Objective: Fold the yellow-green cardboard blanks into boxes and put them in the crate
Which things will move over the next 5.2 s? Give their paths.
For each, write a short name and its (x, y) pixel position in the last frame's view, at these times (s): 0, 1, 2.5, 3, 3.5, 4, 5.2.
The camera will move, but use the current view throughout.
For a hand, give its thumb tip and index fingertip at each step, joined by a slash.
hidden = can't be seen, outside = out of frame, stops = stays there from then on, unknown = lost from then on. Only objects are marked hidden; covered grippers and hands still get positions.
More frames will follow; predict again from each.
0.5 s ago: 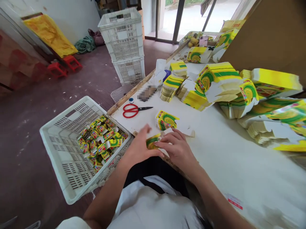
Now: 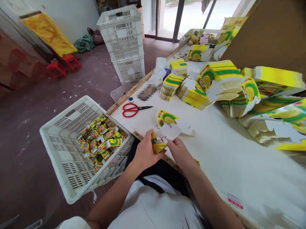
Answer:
left hand: (165, 151)/(157, 132) (163, 149)/(156, 134) (159, 148)/(154, 133) (160, 148)/(156, 133) (159, 150)/(158, 134) stops
right hand: (161, 137)/(156, 132) (164, 146)/(157, 140) (161, 147)/(152, 139) (163, 147)/(153, 137) (163, 147)/(154, 136) (163, 147)/(157, 140) (161, 147)/(157, 140)

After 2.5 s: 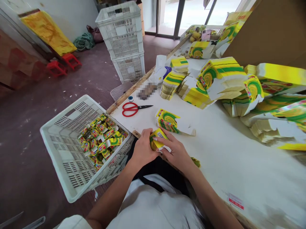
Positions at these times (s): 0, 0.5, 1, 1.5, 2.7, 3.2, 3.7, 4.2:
left hand: (159, 148)/(154, 132) (160, 148)/(156, 133) (159, 150)/(158, 134) (159, 150)/(158, 135) (158, 151)/(158, 135) (159, 150)/(159, 135) (158, 153)/(160, 138) (154, 139)/(145, 130)
right hand: (161, 147)/(152, 139) (163, 147)/(153, 137) (163, 146)/(154, 136) (163, 147)/(156, 139) (161, 147)/(157, 140) (161, 147)/(157, 140) (165, 149)/(158, 145) (166, 144)/(161, 140)

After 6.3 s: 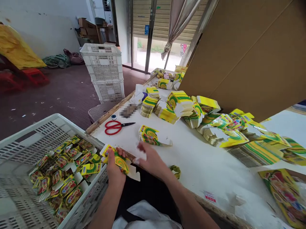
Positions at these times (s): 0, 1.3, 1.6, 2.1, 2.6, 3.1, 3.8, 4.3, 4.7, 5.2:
yellow-green cardboard box: (118, 161) (105, 188) (116, 200) (140, 203) (141, 224) (142, 227) (145, 206) (144, 176) (142, 170) (145, 162)
left hand: (111, 148)/(117, 151) (98, 182)/(109, 176) (103, 190)/(116, 180) (125, 194)/(125, 185) (129, 215)/(121, 203) (147, 217)/(143, 196) (146, 206)/(144, 187) (141, 183)/(138, 171) (143, 179)/(138, 165) (136, 167)/(126, 157)
right hand: (135, 159)/(135, 145) (122, 198)/(116, 184) (124, 209)/(123, 192) (148, 195)/(144, 192) (156, 195)/(145, 193) (156, 210)/(153, 196) (145, 187)/(136, 178) (150, 175)/(145, 160) (149, 176)/(141, 171) (151, 168)/(147, 161)

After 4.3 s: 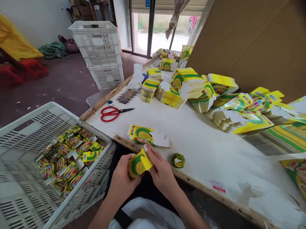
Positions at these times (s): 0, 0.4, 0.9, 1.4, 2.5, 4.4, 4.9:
yellow-green cardboard box: (139, 164) (137, 160) (141, 150) (138, 153) (87, 160) stops
yellow-green cardboard box: (143, 134) (143, 134) (143, 134) (143, 134) (143, 134) (114, 163) (133, 153)
left hand: (139, 171)/(135, 158) (140, 167)/(135, 152) (131, 155)/(121, 144) (132, 153)/(125, 145) unknown
right hand: (149, 163)/(142, 146) (147, 164)/(138, 158) (149, 156)/(144, 148) (150, 159)/(142, 153) (152, 141)/(148, 134) (120, 180)/(124, 163) (149, 157)/(138, 154)

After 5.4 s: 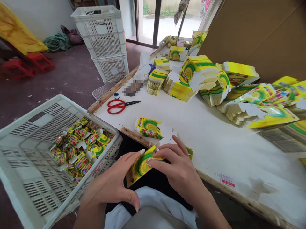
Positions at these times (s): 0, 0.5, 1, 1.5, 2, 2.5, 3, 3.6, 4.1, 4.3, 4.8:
yellow-green cardboard box: (143, 165) (150, 158) (150, 162) (148, 152) (143, 150) (143, 153) (100, 138) hidden hidden hidden hidden
yellow-green cardboard box: (151, 127) (151, 127) (151, 127) (151, 127) (151, 127) (151, 127) (151, 127) (141, 135) (132, 150) (137, 152) (148, 160)
left hand: (141, 208)/(145, 153) (152, 168)/(149, 143) (149, 169)/(153, 152) (146, 161)/(137, 145) (138, 148)/(127, 139) (139, 150)/(131, 143) (91, 143)/(62, 143) (135, 154)/(132, 139) unknown
right hand: (159, 159)/(146, 164) (155, 152)/(154, 136) (151, 155)/(145, 141) (162, 152)/(155, 138) (158, 156)/(148, 142) (155, 160)/(152, 150) (162, 136)/(159, 124) (154, 148)/(160, 135) (139, 165)/(143, 153) (149, 158)/(150, 158) (157, 166)/(149, 165)

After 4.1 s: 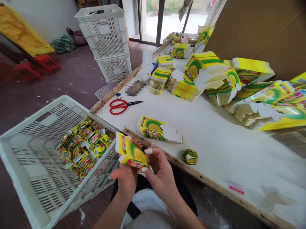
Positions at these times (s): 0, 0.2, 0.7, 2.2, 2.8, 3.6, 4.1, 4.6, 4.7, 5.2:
yellow-green cardboard box: (131, 153) (137, 155) (148, 164) (142, 153) (143, 152) (145, 151) (146, 150) (94, 139) (98, 139) hidden
right hand: (139, 169)/(144, 156) (149, 161)/(151, 162) (159, 170)/(150, 170) (159, 159)/(148, 155) (159, 161)/(150, 155) (156, 161)/(153, 139) (158, 154)/(156, 134) (161, 139)/(164, 122) (164, 136)/(162, 122) (157, 144)/(161, 130)

